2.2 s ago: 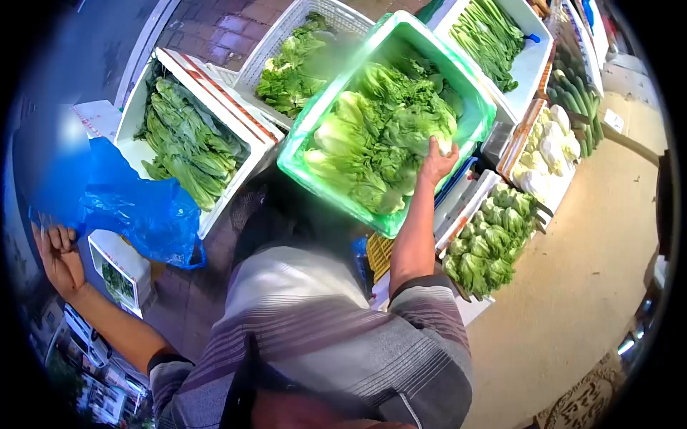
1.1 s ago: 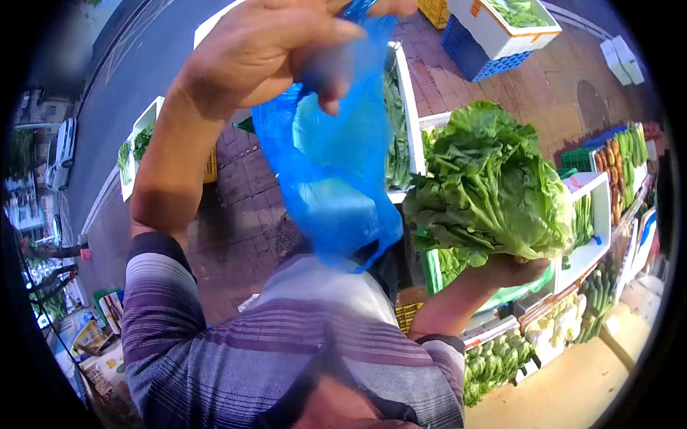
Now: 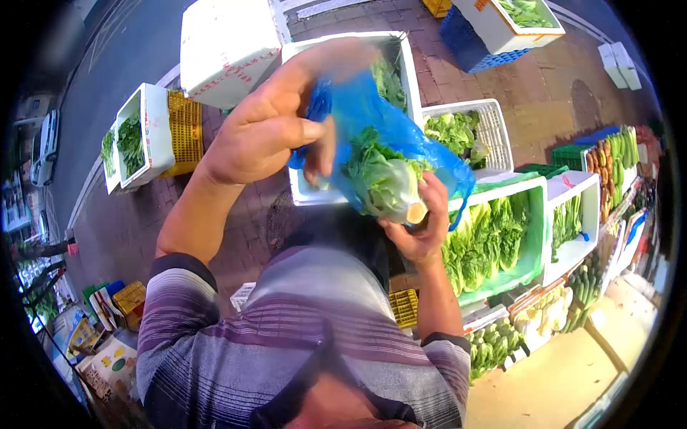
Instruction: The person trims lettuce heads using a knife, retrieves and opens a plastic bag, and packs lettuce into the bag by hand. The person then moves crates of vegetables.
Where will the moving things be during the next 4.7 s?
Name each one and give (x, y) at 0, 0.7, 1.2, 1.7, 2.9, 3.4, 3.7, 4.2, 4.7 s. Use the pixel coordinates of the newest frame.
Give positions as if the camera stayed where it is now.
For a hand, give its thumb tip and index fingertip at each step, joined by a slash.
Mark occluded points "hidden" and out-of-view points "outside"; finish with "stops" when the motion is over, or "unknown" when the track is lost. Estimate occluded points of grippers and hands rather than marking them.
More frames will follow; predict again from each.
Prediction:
blue plastic bag: (381, 134) (294, 134) (280, 138) (281, 127) (385, 161) (407, 169) (411, 168) (405, 167) (399, 166)
green lettuce head: (386, 182) (336, 175) (335, 170) (337, 163) (394, 179) (414, 196) (416, 199) (411, 199) (409, 196)
left hand: (320, 130)/(353, 47) (240, 156)/(255, 86) (236, 160)/(251, 102) (245, 142)/(257, 91) (309, 117)/(321, 69) (385, 120)/(377, 76) (392, 118)/(383, 75) (385, 113)/(379, 73) (374, 112)/(366, 73)
right hand: (382, 219)/(420, 181) (329, 175)/(332, 148) (331, 146)/(342, 141) (337, 139)/(347, 136) (465, 256)/(461, 233) (470, 274)/(486, 272) (471, 273)/(483, 274) (479, 269)/(490, 268) (480, 278)/(494, 278)

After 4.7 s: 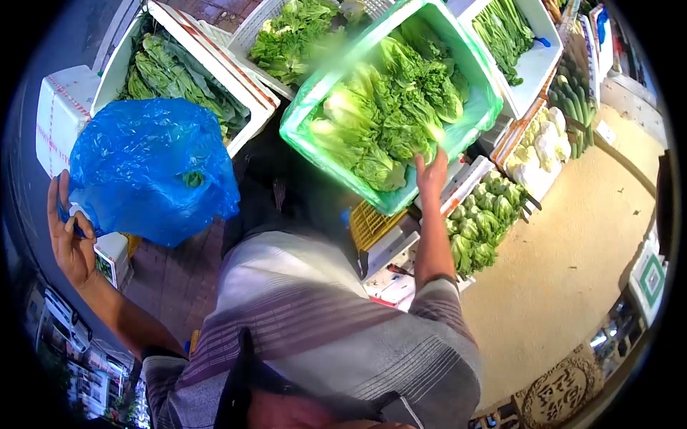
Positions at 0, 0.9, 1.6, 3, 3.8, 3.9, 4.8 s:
blue plastic bag: (153, 172) (151, 172) (70, 243) (61, 249) (52, 235) (53, 233) (123, 177)
green lettuce head: (193, 178) (189, 179) (77, 248) hidden hidden hidden (129, 173)
green lettuce head: (380, 171) (384, 177) (153, 217) (133, 191) (171, 153) (171, 154) (164, 169)
left hand: (68, 215)/(56, 179) (64, 221)/(55, 178) (62, 263)/(48, 207) (59, 262)/(50, 219) (52, 261)/(44, 218) (50, 261)/(43, 217) (44, 244)/(33, 195)
right hand: (413, 158)/(433, 147) (395, 180)/(412, 169) (172, 244)/(186, 185) (143, 195)/(134, 174) (156, 147)/(155, 134) (156, 146)/(156, 131) (374, 151)/(370, 146)

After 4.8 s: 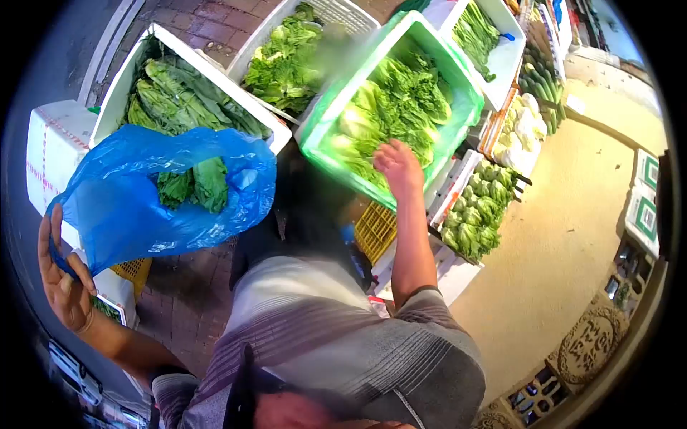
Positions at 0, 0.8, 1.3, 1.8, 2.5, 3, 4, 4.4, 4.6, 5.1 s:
blue plastic bag: (166, 193) (186, 185) (149, 223) (108, 296) (89, 287) (87, 278) (71, 293) (68, 350) (76, 333) (83, 309)
green lettuce head: (174, 189) (194, 182) (148, 221) hidden hidden hidden hidden hidden hidden hidden
green lettuce head: (210, 184) (229, 179) (179, 219) hidden hidden hidden hidden hidden hidden hidden
green lettuce head: (413, 145) (415, 142) (428, 151) (178, 202) (188, 179) (186, 182) (186, 176) (180, 184) (190, 180) (193, 181)
left hand: (67, 276)/(46, 216) (81, 267)/(58, 211) (77, 294)/(57, 221) (91, 316)/(70, 242) (80, 299)/(65, 239) (79, 302)/(69, 239) unknown
right hand: (399, 152)/(392, 151) (436, 153)/(427, 145) (455, 157)/(434, 129) (139, 180)/(142, 179) (173, 170)/(160, 136) (171, 177)/(165, 147) (194, 206)/(184, 199) (204, 199)/(194, 198) (213, 198)/(203, 197) (190, 166)/(175, 155)

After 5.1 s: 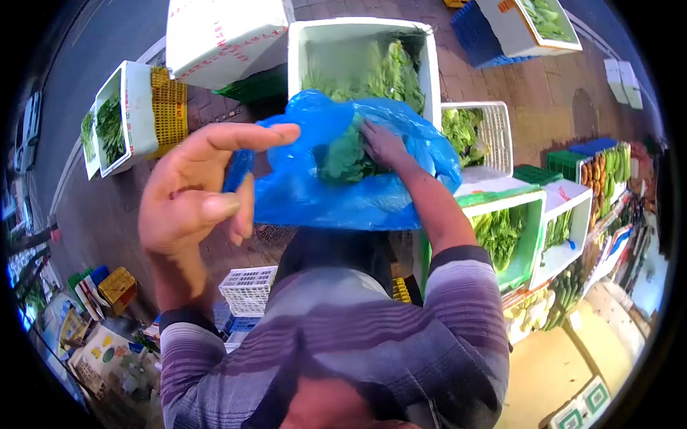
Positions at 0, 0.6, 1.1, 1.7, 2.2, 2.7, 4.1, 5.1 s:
blue plastic bag: (354, 166) (416, 185) (426, 189) (448, 209) (429, 254) (342, 195) (359, 163) (436, 199)
green lettuce head: (349, 156) (436, 191) (443, 192) hidden hidden hidden hidden hidden
green lettuce head: hidden (486, 239) (474, 230) (503, 255) (394, 189) (343, 160) hidden hidden
left hand: (219, 197)/(266, 127) (326, 174)/(326, 110) (401, 207)/(377, 141) (411, 242)/(397, 181) (369, 297)/(377, 211) (274, 252)/(308, 170) (145, 256)/(197, 116) (252, 290)/(269, 162)
right hand: (366, 147)/(361, 126) (473, 252)/(478, 242) (464, 231)/(480, 225) (518, 261)/(519, 254) (400, 212)/(415, 159) (315, 141)/(320, 135) (451, 180)/(475, 158) (545, 247)/(539, 204)

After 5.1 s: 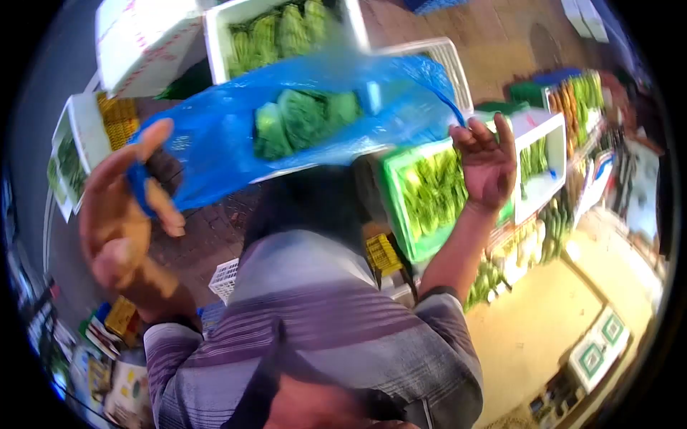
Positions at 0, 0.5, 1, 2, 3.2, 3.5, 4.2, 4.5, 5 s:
blue plastic bag: (301, 120) (348, 123) (330, 125) (171, 164) (136, 157) (131, 160) (162, 130) (270, 121) (269, 124)
green lettuce head: (413, 184) (413, 182) (423, 193) (303, 118) hidden hidden (141, 156) (139, 169) (229, 139)
left hand: (122, 250)/(130, 137) (140, 237)/(126, 133) (134, 203)/(126, 146) (174, 283)/(164, 196) (127, 275)/(136, 189) (128, 268)/(126, 183) (125, 227)/(142, 139) (139, 222)/(134, 144) (125, 224)/(132, 145)
right hand: (502, 163)/(483, 115) (405, 191)/(416, 171) (423, 197)/(438, 190) (252, 144)/(250, 121) (249, 146)/(237, 135) (265, 135)/(265, 122) (359, 162)/(365, 114) (405, 127)/(423, 105) (404, 122)/(412, 104)

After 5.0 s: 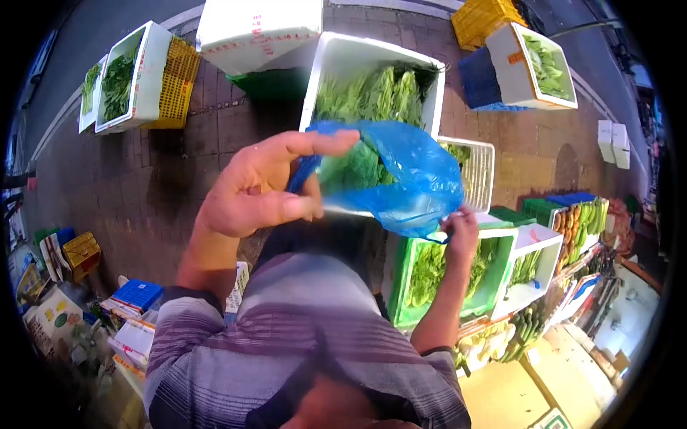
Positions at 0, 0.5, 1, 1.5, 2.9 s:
blue plastic bag: (384, 177) (414, 176) (415, 177) (413, 174) (484, 341)
left hand: (304, 204)/(337, 142) (275, 251)/(329, 142) (310, 209)/(338, 139) (307, 199)/(344, 134) (525, 346)/(532, 327)
right hand: (454, 212)/(462, 200) (553, 207)/(557, 176) (532, 217)/(532, 192) (528, 226)/(527, 203) (505, 390)/(509, 383)

